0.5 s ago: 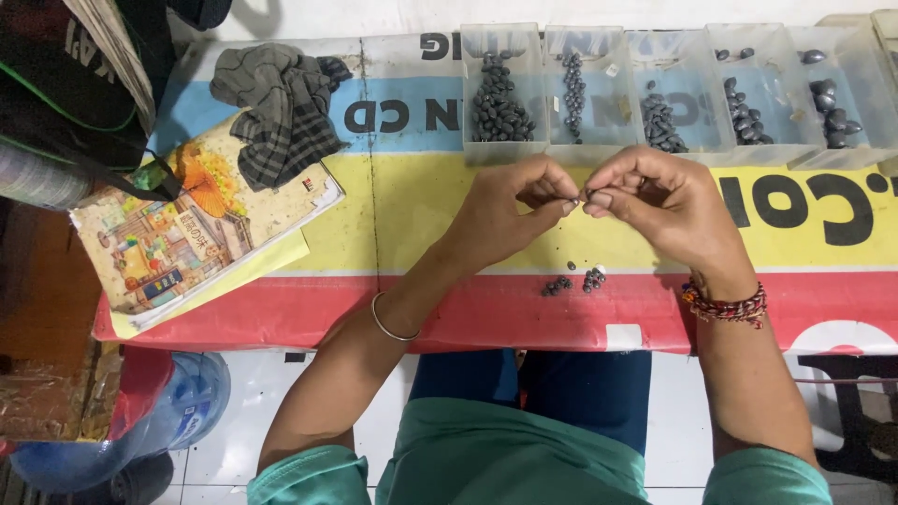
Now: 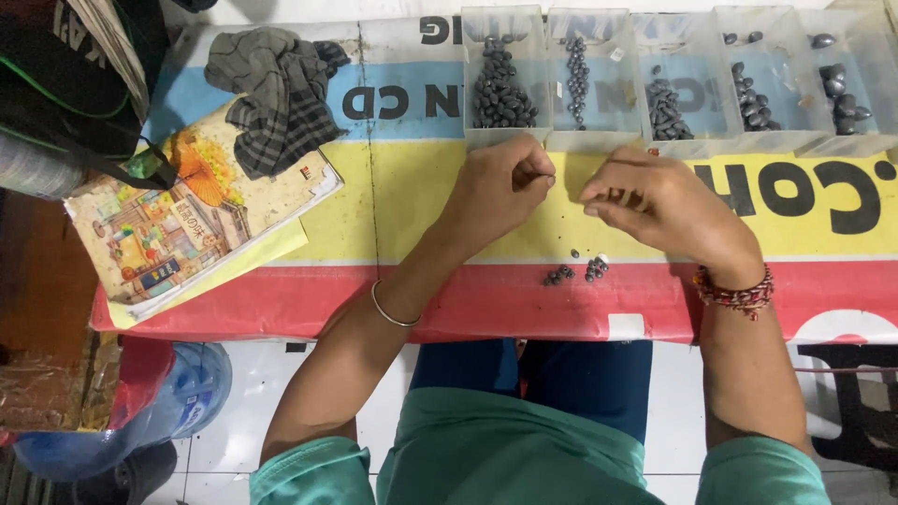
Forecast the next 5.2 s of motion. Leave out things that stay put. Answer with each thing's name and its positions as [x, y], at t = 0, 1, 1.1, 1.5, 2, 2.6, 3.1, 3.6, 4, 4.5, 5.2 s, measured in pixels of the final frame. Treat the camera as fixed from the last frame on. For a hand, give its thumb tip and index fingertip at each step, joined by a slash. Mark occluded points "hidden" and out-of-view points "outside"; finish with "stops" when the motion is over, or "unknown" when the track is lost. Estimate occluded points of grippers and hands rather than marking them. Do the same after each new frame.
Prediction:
dark gray oval bead: hidden hidden hidden [584, 177] [587, 182] [585, 185] [583, 187] [618, 159] hidden hidden hidden
left hand: [546, 180]/[546, 182] [557, 194]/[562, 196] [562, 197]/[567, 197] [568, 183]/[574, 180] [571, 183]/[576, 163] [572, 182]/[580, 161] [571, 179]/[580, 159] [571, 178]/[579, 155] [577, 216]/[576, 221] [571, 228]/[569, 236] [556, 224]/[551, 228]
right hand: [589, 208]/[583, 200] [647, 257]/[638, 256] [638, 248]/[629, 247] [591, 181]/[587, 165] [589, 193]/[597, 163] [586, 189]/[591, 170] [582, 188]/[586, 172] [614, 147]/[617, 149] [632, 114]/[626, 124] [601, 252]/[596, 247] [576, 274]/[567, 268]

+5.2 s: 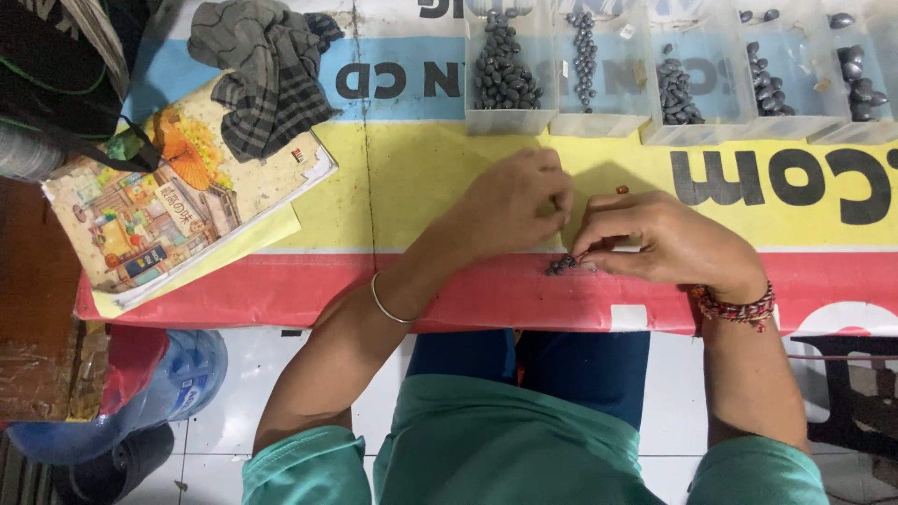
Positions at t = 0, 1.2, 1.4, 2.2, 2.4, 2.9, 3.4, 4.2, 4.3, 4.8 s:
dark gray oval bead: [570, 261] [593, 179] [590, 178] [586, 181] [587, 183] [606, 157] hidden hidden hidden hidden
small dark gray bead: [575, 253] [575, 253] [575, 253] [575, 253] [575, 253] [575, 253] hidden hidden hidden [584, 189]
dark gray oval bead: hidden hidden hidden hidden hidden hidden hidden [598, 254] [599, 253] [592, 202]
left hand: [562, 214]/[555, 218] [578, 174]/[587, 175] [577, 171]/[587, 172] [574, 169]/[586, 177] [575, 169]/[585, 178] [581, 172]/[601, 149] [566, 245]/[565, 254] [578, 194]/[585, 195] [577, 186]/[583, 189] [572, 179]/[581, 173]
right hand: [581, 267]/[572, 260] [591, 188]/[600, 171] [586, 184]/[595, 172] [588, 181]/[595, 176] [583, 184]/[594, 176] [608, 150]/[614, 158] [629, 123]/[624, 130] [612, 251]/[595, 251] [615, 250]/[596, 251] [595, 210]/[590, 194]

